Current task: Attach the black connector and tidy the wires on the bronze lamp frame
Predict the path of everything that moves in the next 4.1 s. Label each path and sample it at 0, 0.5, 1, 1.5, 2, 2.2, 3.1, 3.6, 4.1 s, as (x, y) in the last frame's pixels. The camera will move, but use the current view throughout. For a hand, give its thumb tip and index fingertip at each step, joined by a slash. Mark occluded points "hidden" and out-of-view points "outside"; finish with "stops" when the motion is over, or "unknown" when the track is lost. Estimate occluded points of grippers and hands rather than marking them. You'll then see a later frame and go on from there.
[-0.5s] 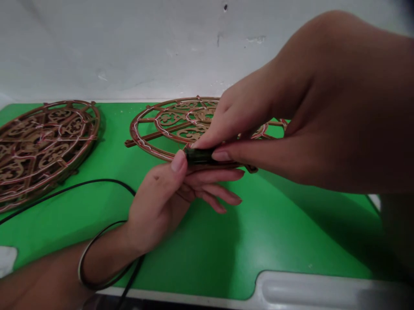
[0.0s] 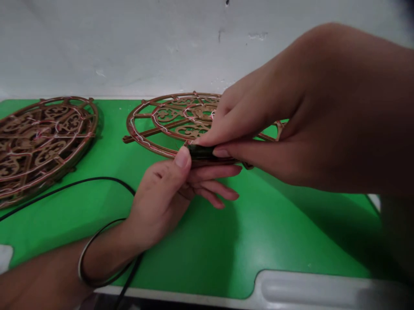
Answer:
round bronze lamp frame with wires: (199, 115) (201, 115) (199, 116) (200, 113) (202, 112) (204, 114) (212, 121) (210, 121) (205, 116)
small black tool with metal tip: (203, 152) (217, 128) (278, 132) (274, 160) (266, 170) (268, 172) (285, 167) (276, 189) (260, 191)
left hand: (200, 146)/(231, 174) (203, 149)/(232, 166) (231, 169)/(245, 183) (233, 172)/(248, 182) (232, 175)/(246, 186) (233, 171)/(246, 183) (236, 171)/(242, 190) (238, 174)/(243, 197) (238, 175)/(243, 199)
right hand: (219, 154)/(211, 152) (235, 146)/(217, 127) (245, 152)/(242, 156) (244, 169)/(237, 179) (244, 170)/(241, 179) (245, 170)/(242, 179) (251, 172)/(245, 182) (255, 174)/(258, 194) (249, 174)/(255, 188)

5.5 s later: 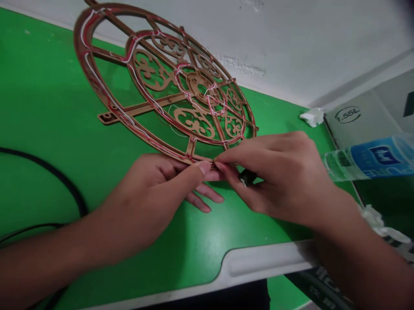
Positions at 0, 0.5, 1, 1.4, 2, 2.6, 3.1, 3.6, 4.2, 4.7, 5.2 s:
round bronze lamp frame with wires: (194, 88) (195, 91) (193, 90) (193, 77) (182, 84) (186, 90) (186, 90) (188, 93) (253, 77) (263, 72) hidden
small black tool with metal tip: (247, 177) (268, 163) (265, 167) (247, 176) (242, 185) (244, 185) (258, 181) hidden hidden hidden hidden
left hand: (220, 168)/(227, 197) (223, 163)/(236, 177) (224, 164)/(234, 188) (220, 169)/(228, 188) (221, 162)/(229, 185) (221, 162)/(225, 184) (221, 159)/(227, 184) (214, 163)/(226, 180) (234, 197)/(254, 212) (226, 209)/(239, 198) (230, 227)/(233, 221)
right hand: (228, 169)/(221, 171) (230, 159)/(227, 169) (222, 167)/(224, 179) (226, 169)/(220, 174) (232, 171)/(225, 178) (234, 164)/(216, 163) (241, 166)/(222, 166) (252, 234)/(255, 251) (297, 127)/(280, 163) unknown

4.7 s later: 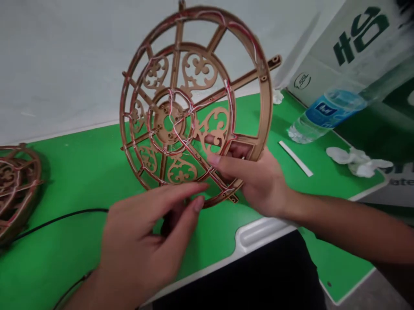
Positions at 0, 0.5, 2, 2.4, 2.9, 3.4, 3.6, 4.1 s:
round bronze lamp frame with wires: (185, 131) (185, 131) (124, 132) (119, 126) (121, 123) (143, 120) (129, 125) (130, 127)
small black tool with metal tip: hidden hidden (194, 171) (183, 184) (191, 191) (196, 194) (198, 196) (200, 196)
left hand: (199, 200)/(206, 192) (214, 210)/(221, 207) (192, 214)/(200, 226) (197, 217)/(207, 222) (193, 215)/(207, 218) (191, 216)/(197, 239) (188, 218)/(201, 238) (190, 220)/(207, 232)

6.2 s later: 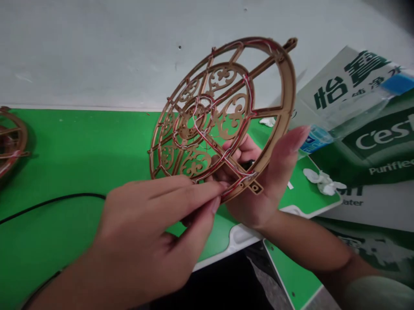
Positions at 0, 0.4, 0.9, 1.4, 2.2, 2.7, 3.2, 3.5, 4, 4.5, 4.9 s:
round bronze lamp frame with wires: (203, 117) (201, 111) (212, 103) (208, 104) (219, 106) (214, 107) (190, 72) (199, 67) (177, 58) (180, 95) (193, 73)
small black tool with metal tip: (247, 164) (249, 171) hidden hidden hidden hidden (244, 145) (246, 141) hidden hidden hidden
left hand: (211, 201)/(227, 196) (213, 205)/(229, 203) (201, 230)/(214, 207) (206, 221)/(210, 215) (215, 190)/(215, 195) (219, 216)/(207, 233) (197, 192)/(211, 169) (205, 186)/(191, 222) (207, 181)/(199, 184) (213, 180)/(219, 164) (204, 184)/(211, 147)

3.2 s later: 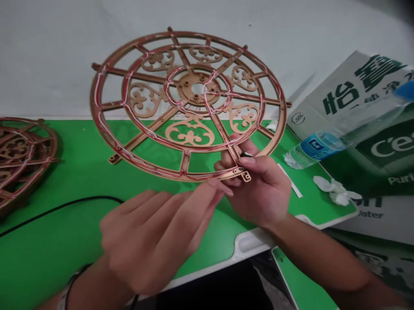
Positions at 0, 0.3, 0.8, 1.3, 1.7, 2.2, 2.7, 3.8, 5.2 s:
round bronze lamp frame with wires: (197, 91) (204, 87) (186, 81) (188, 111) (199, 91) (199, 93) (199, 94) (201, 87) (200, 92)
left hand: (203, 198)/(215, 178) (210, 194)/(196, 228) (211, 189)/(205, 191) (217, 188)/(223, 171) (209, 192)/(216, 156) (215, 195)/(225, 184) (211, 197)/(221, 167) (206, 195)/(226, 180) (204, 193)/(218, 162)
right hand: (239, 160)/(238, 148) (243, 156)/(248, 151) (225, 152)/(233, 171) (213, 155)/(215, 185) (209, 169)/(198, 129) (212, 171)/(191, 136) (210, 173)/(191, 138) (208, 173)/(194, 142) (208, 167)/(198, 131)

